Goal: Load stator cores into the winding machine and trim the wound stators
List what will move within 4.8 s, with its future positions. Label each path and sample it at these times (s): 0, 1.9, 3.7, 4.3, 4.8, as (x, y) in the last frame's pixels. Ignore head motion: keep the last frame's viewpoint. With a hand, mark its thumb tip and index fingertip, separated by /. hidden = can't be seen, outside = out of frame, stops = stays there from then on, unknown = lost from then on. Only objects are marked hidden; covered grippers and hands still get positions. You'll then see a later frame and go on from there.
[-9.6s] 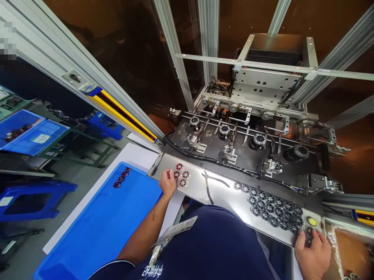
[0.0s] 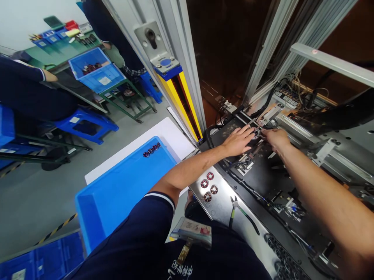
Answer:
left hand: (248, 148)/(255, 136) (282, 180)/(291, 168) (326, 226)/(343, 211) (320, 225)/(346, 216) outside
right hand: (257, 126)/(259, 129) (289, 156)/(291, 157) (351, 190)/(351, 190) (348, 206)/(348, 207) outside

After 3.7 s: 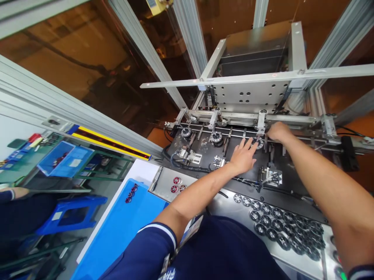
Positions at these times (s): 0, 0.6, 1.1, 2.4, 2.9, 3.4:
left hand: (254, 160)/(256, 143) (249, 161)/(260, 145) (294, 165)/(310, 156) (293, 166)/(315, 156) (293, 166)/(315, 156) (289, 167)/(316, 157)
right hand: (258, 127)/(262, 127) (258, 138)/(262, 139) (314, 151)/(319, 151) unknown

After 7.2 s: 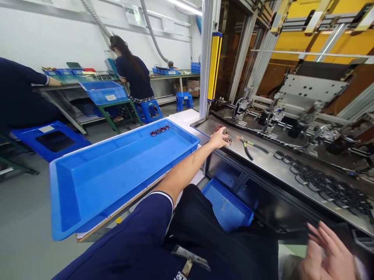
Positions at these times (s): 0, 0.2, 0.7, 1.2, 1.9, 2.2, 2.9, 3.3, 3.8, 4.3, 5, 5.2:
copper-wound stator: (227, 142) (225, 138) (245, 206) (256, 218) (253, 218) (252, 214) (255, 217) (256, 226) (257, 230) (255, 224) (257, 228) (257, 228)
left hand: (230, 142)/(228, 130) (229, 146)/(227, 127) (244, 215)/(241, 182) (253, 228)/(251, 186) (255, 235)/(255, 191) (252, 231)/(252, 189) (254, 230)/(260, 209) (264, 240)/(261, 215) (262, 242)/(263, 218) (261, 239)/(260, 214) (262, 242)/(263, 218) (263, 244)/(265, 219)

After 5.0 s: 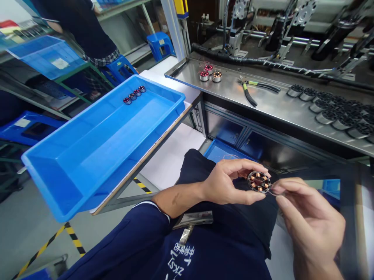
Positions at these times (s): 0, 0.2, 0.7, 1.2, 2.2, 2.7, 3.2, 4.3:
copper-wound stator: (259, 183) (260, 184) (266, 187) (272, 193) (278, 186) (277, 192) (276, 188) (273, 199)
left hand: (266, 203)/(269, 176) (267, 205)/(271, 178) (275, 213)/(279, 183) (284, 216)/(282, 190) (275, 192)/(284, 178) (271, 203)/(264, 175) (285, 219)/(271, 181) (268, 188)/(280, 193)
right hand: (274, 196)/(278, 187) (272, 195)/(276, 192) (271, 202)/(288, 193) (280, 201)/(277, 212) (289, 191)/(289, 194) (289, 194)/(288, 199) (287, 195)/(285, 199) (286, 208)/(283, 212)

